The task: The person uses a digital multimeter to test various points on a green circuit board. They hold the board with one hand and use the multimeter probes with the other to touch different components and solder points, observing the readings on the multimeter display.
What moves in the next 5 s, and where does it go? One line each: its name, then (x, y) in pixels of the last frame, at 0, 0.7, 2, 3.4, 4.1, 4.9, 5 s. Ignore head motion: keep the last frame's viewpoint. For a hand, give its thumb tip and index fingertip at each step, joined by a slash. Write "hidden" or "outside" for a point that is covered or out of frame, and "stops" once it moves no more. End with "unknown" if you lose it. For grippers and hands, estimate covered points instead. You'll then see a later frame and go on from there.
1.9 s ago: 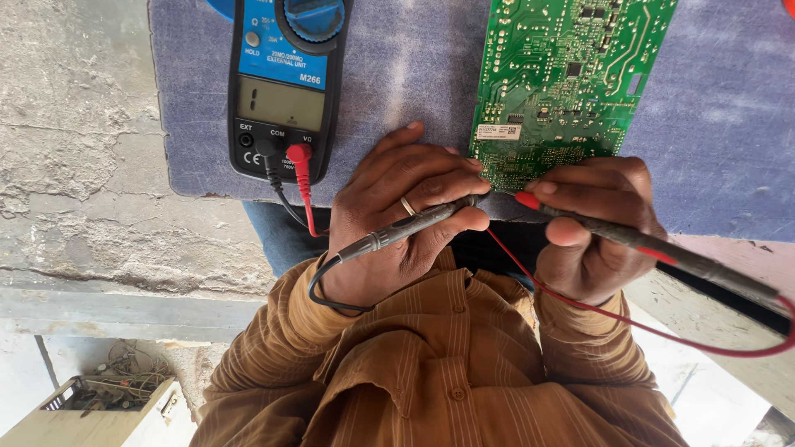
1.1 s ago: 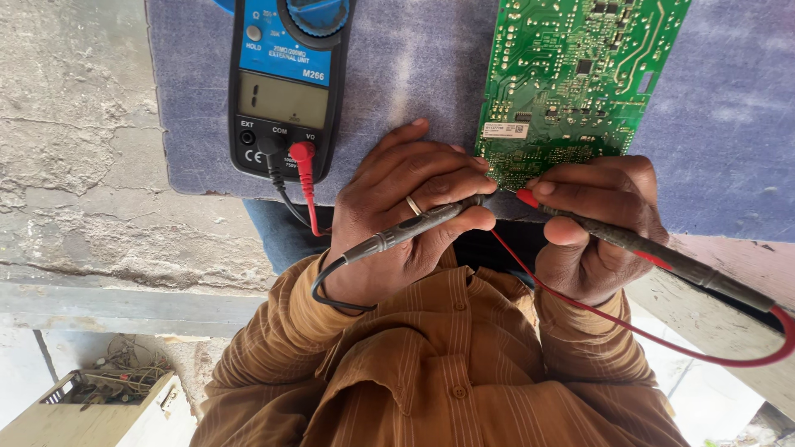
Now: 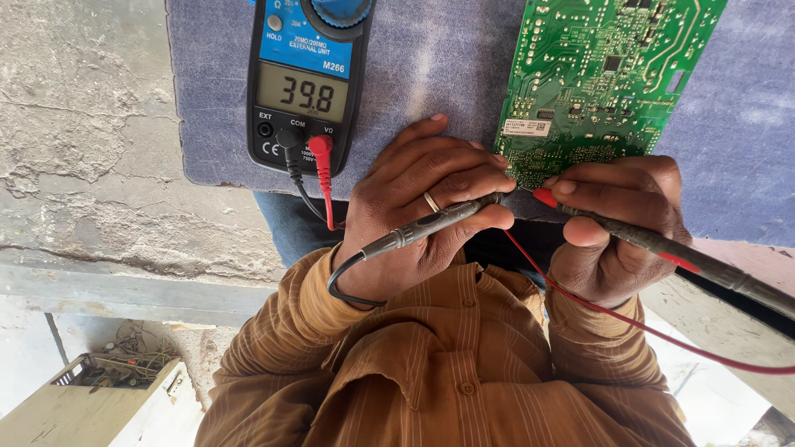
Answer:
right hand: (566, 229)/(579, 192) (575, 234)/(584, 197) (572, 240)/(582, 195) (585, 244)/(589, 198) (576, 238)/(585, 196) stops

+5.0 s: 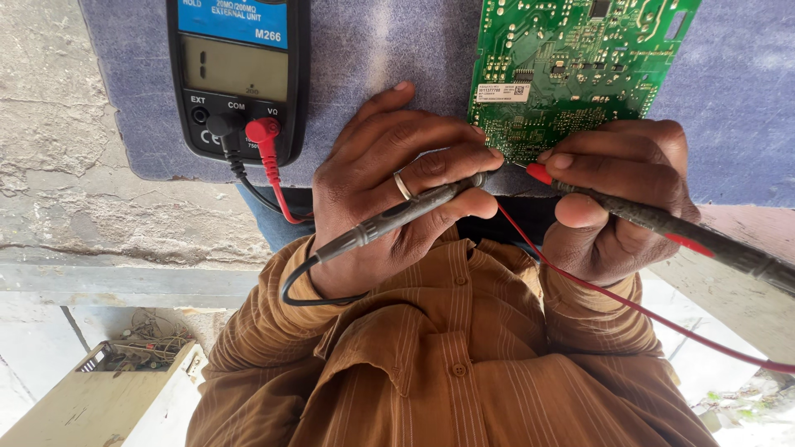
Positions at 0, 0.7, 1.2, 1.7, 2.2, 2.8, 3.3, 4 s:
red-tipped multimeter probe: (662, 223) (662, 225) (659, 225) (661, 225) (665, 227) (675, 232) stops

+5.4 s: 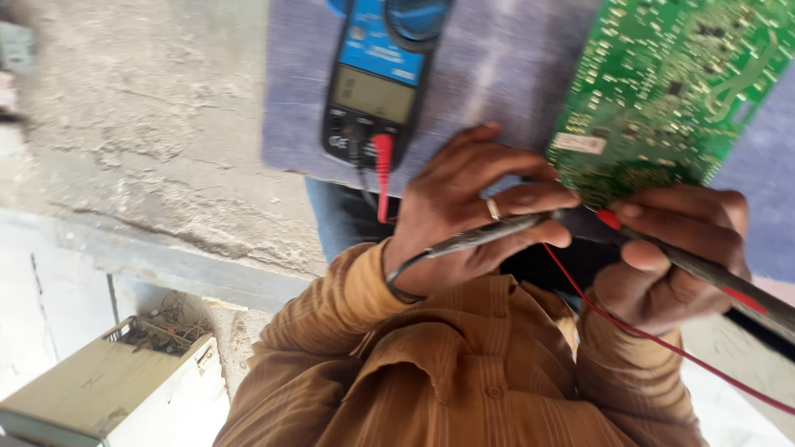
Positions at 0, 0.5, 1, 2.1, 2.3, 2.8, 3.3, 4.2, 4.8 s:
black multimeter probe: (493, 232) (497, 232) (489, 234) (476, 241) (479, 243) (476, 240) (481, 234) (483, 243) (484, 240)
red-tipped multimeter probe: (702, 269) (710, 266) (707, 276) (722, 292) (721, 292) (722, 293) (724, 292) (731, 293) (736, 293)

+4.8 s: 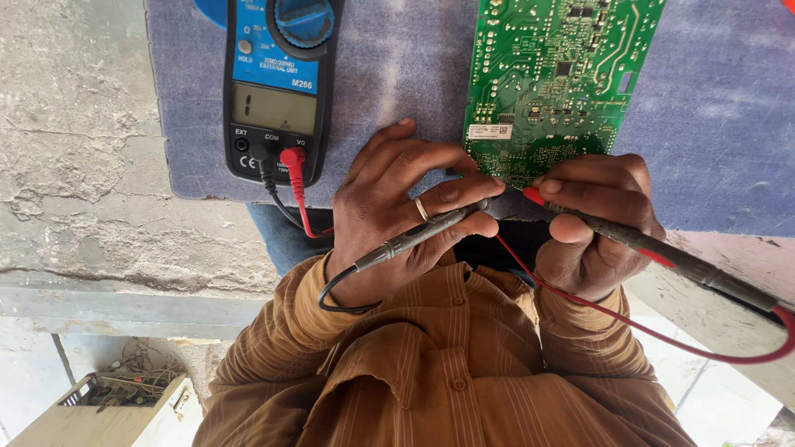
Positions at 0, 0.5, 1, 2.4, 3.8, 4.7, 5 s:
right hand: (555, 228)/(563, 191) (558, 226)/(569, 189) (568, 229)/(574, 189) (558, 230)/(564, 196) (560, 227)/(567, 192) (572, 235)/(572, 195) (568, 236)/(569, 194)

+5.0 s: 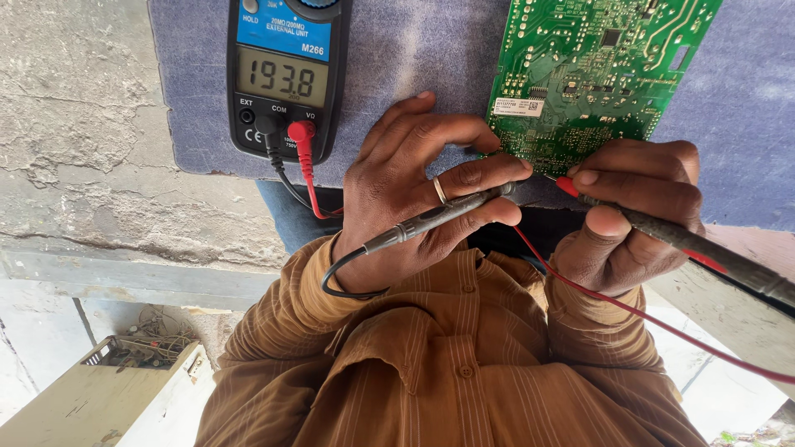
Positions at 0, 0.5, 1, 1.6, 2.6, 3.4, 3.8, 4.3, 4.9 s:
right hand: (597, 226)/(599, 179) (594, 225)/(597, 179) (600, 225)/(604, 180) (595, 223)/(597, 179) (594, 224)/(594, 179) (612, 229)/(612, 178) (602, 227)/(603, 179) stops

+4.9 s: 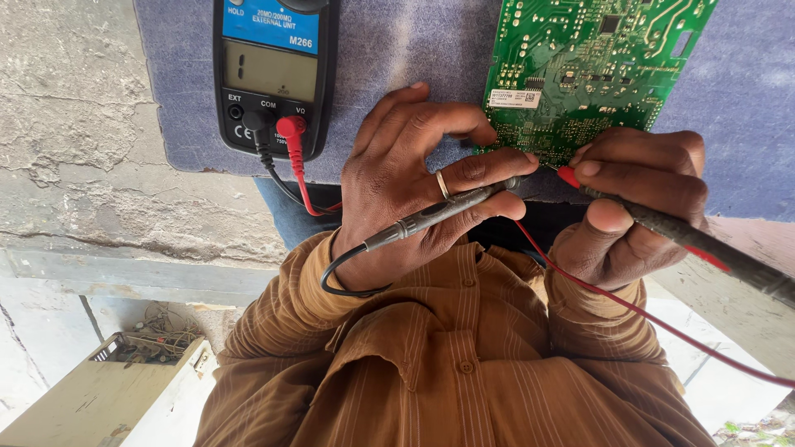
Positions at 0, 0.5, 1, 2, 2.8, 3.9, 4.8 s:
green circuit board: (595, 53) (595, 53) (595, 53) (595, 53) (595, 53) (613, 28) (694, 10)
black multimeter probe: (440, 212) (440, 211) (441, 210) (432, 204) (392, 160) (344, 189) (376, 219)
red-tipped multimeter probe: (683, 233) (681, 233) (690, 237) (641, 218) (707, 216) (710, 210) outside
left hand: (524, 221)/(528, 159) (524, 220)/(528, 159) (525, 215)/(527, 160) (518, 204)/(520, 153) (483, 133)/(483, 106) (403, 188)/(418, 123) (442, 255)/(471, 122)
right hand: (600, 221)/(602, 169) (597, 219)/(599, 170) (600, 217)/(600, 171) (586, 215)/(594, 163) (677, 184)/(690, 138) (683, 148)/(725, 145) (666, 228)/outside

